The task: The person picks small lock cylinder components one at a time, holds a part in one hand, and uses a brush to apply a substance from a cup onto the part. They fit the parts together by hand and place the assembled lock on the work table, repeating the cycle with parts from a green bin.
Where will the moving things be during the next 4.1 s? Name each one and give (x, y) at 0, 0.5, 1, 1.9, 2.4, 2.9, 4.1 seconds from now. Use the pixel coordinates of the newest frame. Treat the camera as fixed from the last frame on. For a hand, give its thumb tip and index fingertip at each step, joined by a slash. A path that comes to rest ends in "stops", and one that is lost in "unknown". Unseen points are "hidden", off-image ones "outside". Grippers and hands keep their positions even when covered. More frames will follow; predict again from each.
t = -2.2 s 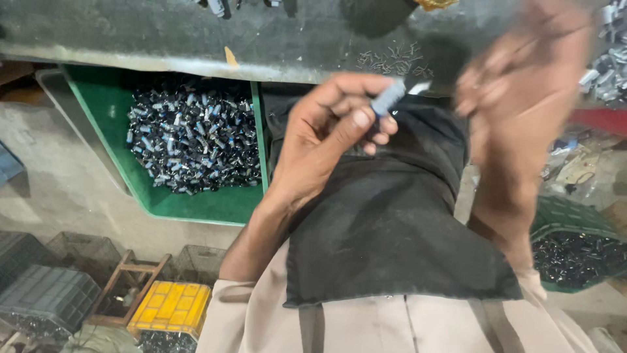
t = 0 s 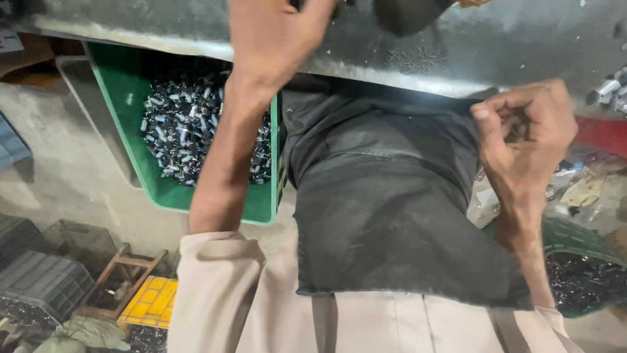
grey lock cylinder with key: hidden (395, 97) (398, 102) (423, 9) (442, 20) hidden hidden
right hand: (475, 106)/(489, 111) (408, 108)/(426, 102) (415, 112)/(431, 106) (618, 7)/outside outside (428, 108)/(414, 95) unknown

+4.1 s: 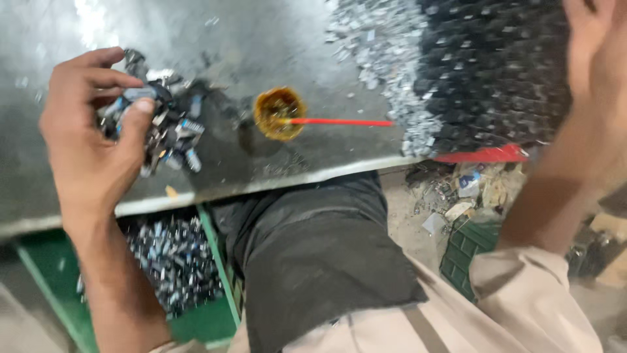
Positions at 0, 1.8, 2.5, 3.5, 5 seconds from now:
grey lock cylinder with key: hidden hidden (276, 193) (282, 158) hidden
left hand: (146, 106)/(128, 90) (176, 170)/(170, 164) (269, 203)/(277, 190) (266, 171)/(277, 164) (283, 211)/(281, 205)
right hand: outside (331, 197)/(337, 192) (288, 195)/(297, 193) (359, 118)/(373, 109) (337, 181)/(337, 179)

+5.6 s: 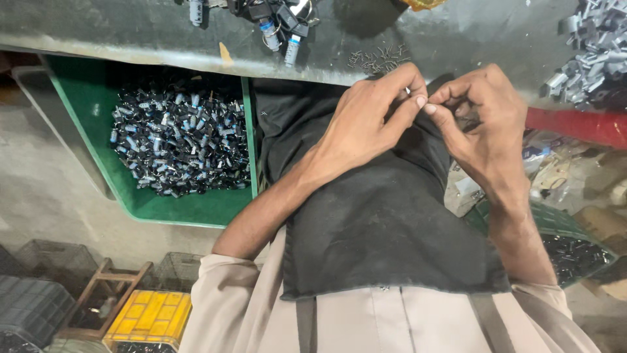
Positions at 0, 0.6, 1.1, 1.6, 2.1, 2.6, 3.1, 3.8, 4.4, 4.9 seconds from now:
grey lock cylinder with key: hidden hidden hidden hidden (362, 94) (364, 100) (377, 104) (389, 7) hidden hidden
left hand: (417, 100)/(415, 97) (436, 75)/(426, 68) (364, 27)/(339, 39) unknown
right hand: (428, 102)/(444, 101) (458, 84)/(466, 79) (481, 92)/(484, 96) (442, 107)/(453, 107) (377, 108)/(393, 104) (382, 114)/(396, 111) (412, 92)/(459, 39) (597, 20)/(599, 0) (443, 107)/(447, 82) (400, 135)/(411, 122)

